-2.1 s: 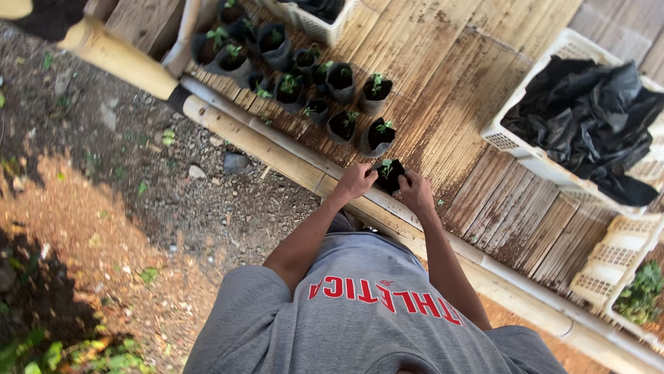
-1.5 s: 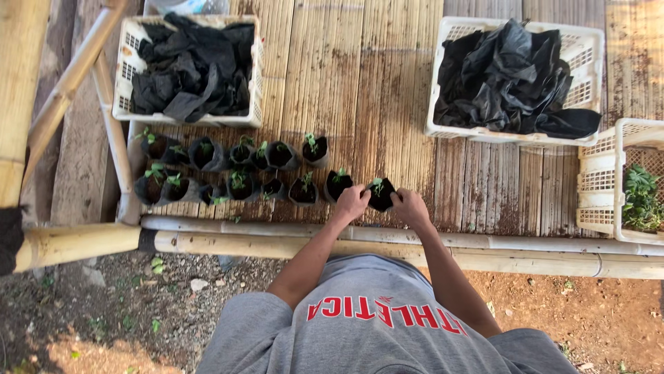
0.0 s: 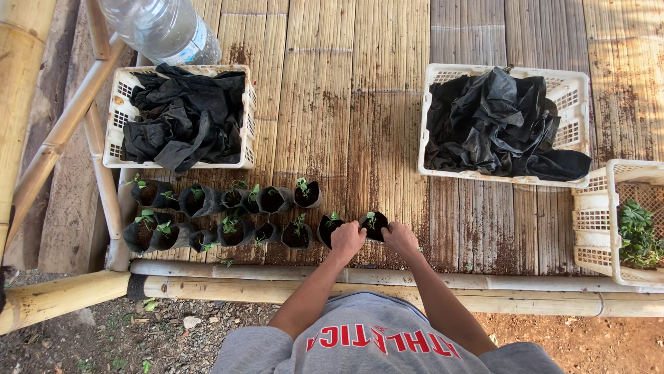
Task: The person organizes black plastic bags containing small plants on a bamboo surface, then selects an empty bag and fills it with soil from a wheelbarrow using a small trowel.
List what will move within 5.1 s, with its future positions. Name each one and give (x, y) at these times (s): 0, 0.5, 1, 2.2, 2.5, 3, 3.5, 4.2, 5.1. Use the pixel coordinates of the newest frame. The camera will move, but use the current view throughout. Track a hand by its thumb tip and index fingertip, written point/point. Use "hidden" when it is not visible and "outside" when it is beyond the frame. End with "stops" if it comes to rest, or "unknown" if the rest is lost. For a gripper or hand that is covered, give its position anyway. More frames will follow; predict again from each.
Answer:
left hand: (366, 229)/(356, 233) (360, 231)/(354, 236) (363, 233)/(355, 238) (322, 243)/(314, 246) (324, 234)/(314, 243) (317, 235)/(313, 240) (312, 239)/(309, 244) (358, 232)/(348, 238) (356, 241)/(353, 250)
right hand: (383, 229)/(389, 236) (382, 237)/(385, 239) (380, 236)/(388, 243) (340, 247)/(345, 248) (332, 237)/(342, 252) (336, 238)/(343, 246) (336, 246)/(341, 256) (377, 228)/(382, 234) (374, 248)/(380, 251)

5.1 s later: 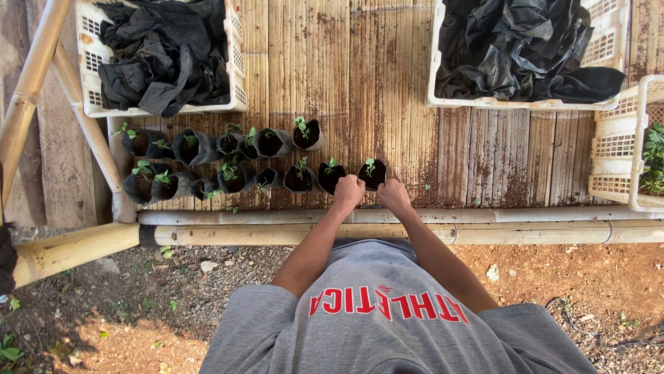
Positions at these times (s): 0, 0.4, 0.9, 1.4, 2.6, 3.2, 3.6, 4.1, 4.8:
left hand: (361, 180)/(358, 190) (357, 186)/(354, 201) (366, 187)/(360, 186) (390, 237)/(385, 226) (480, 348)/(473, 326) (566, 358)/(566, 337) (549, 324)/(548, 302) (532, 236)/(535, 213) (501, 179)/(496, 157)
right hand: (380, 187)/(386, 190) (378, 189)/(383, 198) (381, 183)/(387, 191) (399, 233)/(399, 215) (498, 349)/(510, 334) (589, 361)/(606, 344) (573, 326)/(585, 308) (549, 246)/(560, 227) (534, 182)/(539, 160)

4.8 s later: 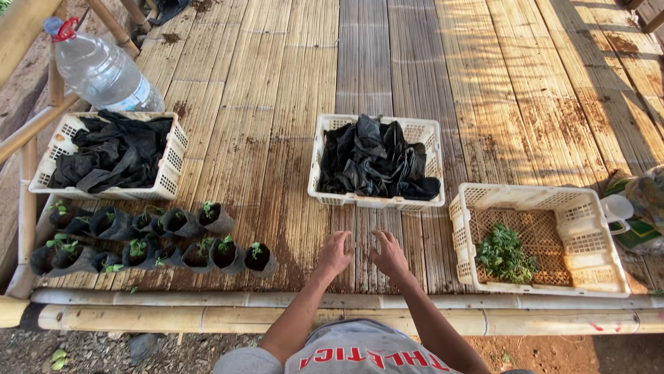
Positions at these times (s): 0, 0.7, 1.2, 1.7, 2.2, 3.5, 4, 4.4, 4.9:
white crate of black bags: (377, 162) (377, 162) (377, 171) (379, 192) (376, 218) (377, 236) (381, 241) stops
left hand: (353, 249)/(349, 232) (376, 206)/(371, 190) (370, 223)/(369, 203) (372, 252)/(371, 231) (371, 281)/(370, 265) (383, 309)/(380, 290) (379, 272)/(373, 253) (373, 251)/(366, 229) (375, 249)/(375, 237)
right hand: (372, 250)/(376, 233) (376, 207)/(380, 192) (377, 220)/(380, 203) (383, 244)/(382, 233) (382, 275)/(383, 267) (387, 312)/(387, 291) (393, 260)/(400, 240) (386, 245)/(403, 217) (387, 258)/(380, 256)

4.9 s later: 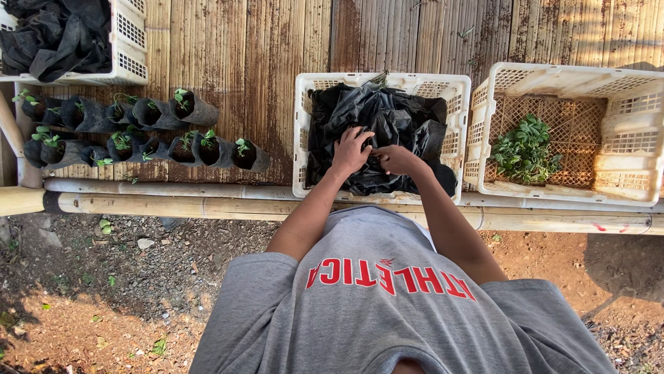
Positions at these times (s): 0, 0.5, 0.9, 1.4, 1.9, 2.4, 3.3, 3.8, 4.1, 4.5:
left hand: (370, 148)/(371, 134) (377, 145)/(369, 132) (359, 115)/(356, 100) (351, 127)/(342, 110) (382, 137)/(370, 124) (355, 120)/(355, 120) (378, 138)/(374, 128) (359, 131)/(360, 132) (365, 113)/(359, 98) (353, 104)/(351, 104)
right hand: (383, 158)/(376, 155) (386, 140)/(394, 119) (369, 143)/(379, 114) (415, 121)/(416, 120) (384, 142)/(389, 141) (402, 118)/(403, 118) (384, 137)/(382, 127) (372, 143)/(371, 137) (374, 151)/(373, 145) (374, 149)/(373, 143)

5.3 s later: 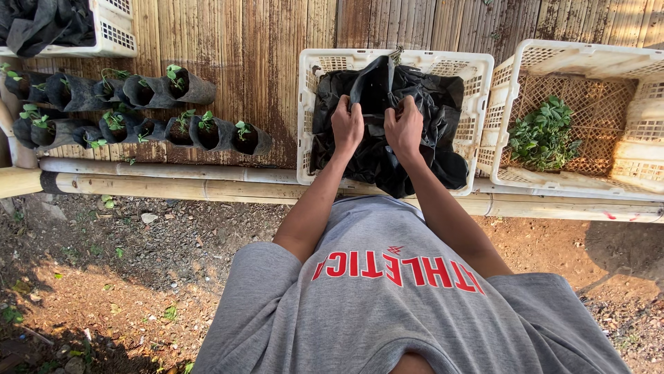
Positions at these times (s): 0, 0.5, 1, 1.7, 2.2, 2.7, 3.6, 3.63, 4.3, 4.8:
empty black planting bag: (375, 87) (378, 90) (395, 103) (357, 83) stops
flat black planting bag: hidden hidden hidden hidden hidden (404, 90) (398, 94) (397, 94) (396, 104) (405, 99)
left hand: (355, 102)/(356, 109) (369, 112)/(363, 117) (374, 134)/(367, 137) (370, 137)/(340, 120) (365, 110)/(381, 112) (354, 137)/(331, 116) (381, 115)/(370, 112) (379, 113)/(369, 109) (354, 111)/(355, 107) (354, 117)/(351, 105)
right hand: (391, 109)/(401, 112) (383, 123)/(385, 115) (381, 129)/(392, 117) (391, 152)/(387, 113) (372, 141)/(373, 111) (404, 142)/(393, 122) (389, 123)/(391, 114) (391, 121)/(392, 113) (429, 101)/(421, 101) (442, 109)/(435, 105)

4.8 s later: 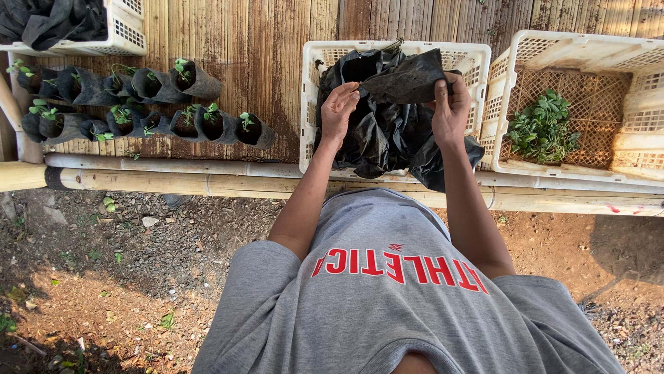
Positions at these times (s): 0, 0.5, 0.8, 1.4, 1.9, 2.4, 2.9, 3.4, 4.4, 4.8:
white crate of black bags: (394, 111) (394, 111) (394, 111) (392, 113) (393, 112) (392, 111) (391, 114) (392, 114) (396, 66) (401, 22)
crumpled black planting bag: (441, 161) (441, 161) (441, 161) (448, 158) (448, 151) (451, 149) (446, 165) stops
left hand: (356, 97)/(353, 87) (382, 174)/(377, 147) (373, 188)/(371, 158) (373, 183)/(371, 161) (371, 186)/(371, 161) (370, 186)/(372, 160) (370, 186)/(370, 163) (373, 188)/(371, 157) (380, 129)/(374, 106) (385, 86)/(380, 62)
right hand: (441, 82)/(435, 80) (403, 149)/(403, 146) (400, 178)/(400, 167) (385, 171)/(390, 163) (382, 153)/(391, 155) (428, 147)/(436, 157) (389, 151)/(395, 155) (405, 147)/(413, 154) (407, 102)/(412, 108) (414, 50)/(417, 57)

